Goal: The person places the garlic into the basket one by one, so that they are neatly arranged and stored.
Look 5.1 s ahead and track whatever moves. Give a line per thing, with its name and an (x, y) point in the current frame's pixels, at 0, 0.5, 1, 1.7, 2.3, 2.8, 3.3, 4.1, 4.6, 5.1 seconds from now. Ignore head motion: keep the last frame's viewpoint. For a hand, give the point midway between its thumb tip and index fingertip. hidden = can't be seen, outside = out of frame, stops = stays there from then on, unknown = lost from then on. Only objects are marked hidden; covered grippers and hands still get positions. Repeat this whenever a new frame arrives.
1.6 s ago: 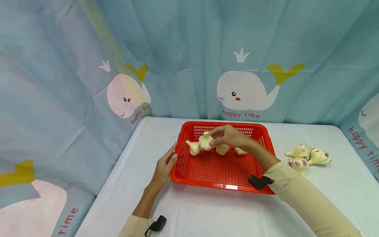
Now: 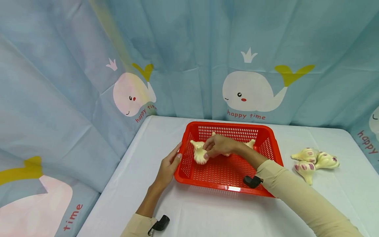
right hand: (200, 156) (200, 157) (199, 157) (200, 155) (204, 148) (216, 142) (239, 141) (275, 147) (295, 154) (310, 158)

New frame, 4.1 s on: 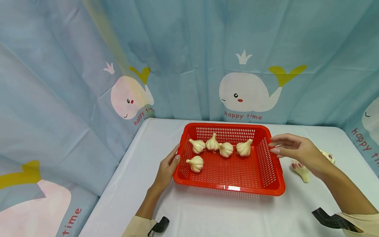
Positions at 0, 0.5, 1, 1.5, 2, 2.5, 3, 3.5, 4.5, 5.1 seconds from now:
white garlic bulb: (301, 170) (301, 170) (301, 170) (301, 170) (301, 170) (300, 172) (302, 173) (303, 166) (300, 148) (292, 141)
right hand: (271, 146) (291, 152) (306, 156) (306, 159) (305, 165) (305, 169) (303, 164) (306, 162) (302, 150) (295, 144)

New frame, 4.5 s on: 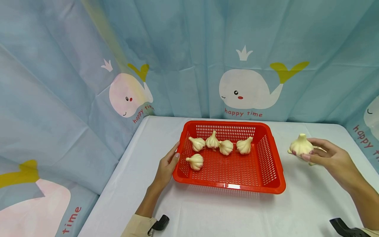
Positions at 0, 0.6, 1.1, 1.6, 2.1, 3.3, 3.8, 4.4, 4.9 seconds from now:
white garlic bulb: (301, 147) (293, 140) (282, 134) (271, 127) (262, 121) (235, 122) (224, 129) (218, 137) (213, 147)
right hand: (303, 148) (296, 142) (286, 135) (273, 129) (265, 122) (235, 123) (223, 131) (218, 137) (212, 147)

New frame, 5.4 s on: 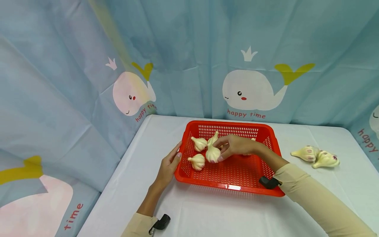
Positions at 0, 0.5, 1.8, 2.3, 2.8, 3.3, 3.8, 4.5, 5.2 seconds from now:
white garlic bulb: (213, 154) (213, 157) (215, 165) stops
right hand: (212, 155) (211, 158) (212, 160) (214, 154) (227, 145) (248, 144) (280, 142) (318, 148) (339, 151)

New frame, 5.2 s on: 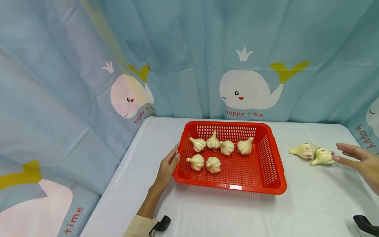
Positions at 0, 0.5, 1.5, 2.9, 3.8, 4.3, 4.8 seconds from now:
white garlic bulb: (323, 157) (325, 157) (325, 160) (321, 151) (299, 141) (289, 136) (278, 131)
right hand: (336, 148) (330, 152) (328, 156) (319, 148) (301, 141) (292, 135) (281, 130)

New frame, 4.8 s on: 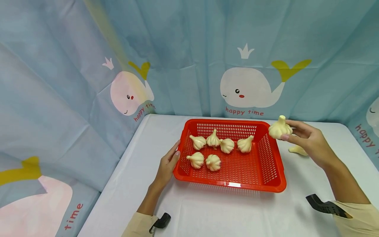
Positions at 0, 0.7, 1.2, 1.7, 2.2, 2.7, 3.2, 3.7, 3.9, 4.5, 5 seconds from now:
white garlic bulb: (280, 129) (266, 121) (253, 118) (243, 122) (237, 128) (234, 137) (230, 145) (229, 153) (228, 155) (229, 160) (229, 160)
right hand: (281, 129) (267, 121) (254, 118) (244, 122) (237, 128) (234, 135) (231, 143) (228, 153) (229, 155) (229, 161) (228, 160)

